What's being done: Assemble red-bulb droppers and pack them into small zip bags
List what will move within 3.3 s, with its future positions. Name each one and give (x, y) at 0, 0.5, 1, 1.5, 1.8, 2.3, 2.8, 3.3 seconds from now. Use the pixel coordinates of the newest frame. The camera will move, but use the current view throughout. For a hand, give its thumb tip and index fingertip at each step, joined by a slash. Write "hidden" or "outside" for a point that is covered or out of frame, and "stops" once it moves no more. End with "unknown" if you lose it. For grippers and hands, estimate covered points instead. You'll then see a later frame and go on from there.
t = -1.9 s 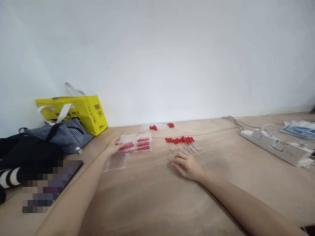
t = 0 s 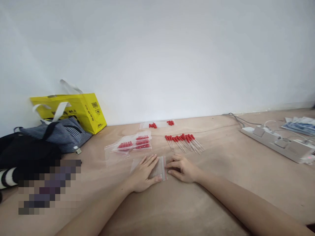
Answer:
empty clear zip bag: (149, 168) (150, 169) (149, 168) (149, 167) (150, 167) (155, 168) (157, 168) (158, 168)
right hand: (169, 173)/(165, 170) (169, 174)/(165, 171) (168, 186)/(160, 167) (169, 192)/(158, 166) (166, 192)/(156, 174) (172, 180)/(168, 175) (178, 145)/(182, 146) (179, 141)/(182, 147)

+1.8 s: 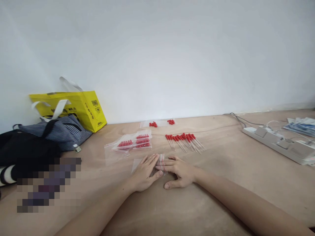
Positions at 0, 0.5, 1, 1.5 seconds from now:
empty clear zip bag: (150, 166) (155, 167) (158, 167) (159, 167)
right hand: (166, 191)/(156, 173) (172, 179)/(168, 175) (178, 144)/(182, 146) (179, 140)/(182, 146)

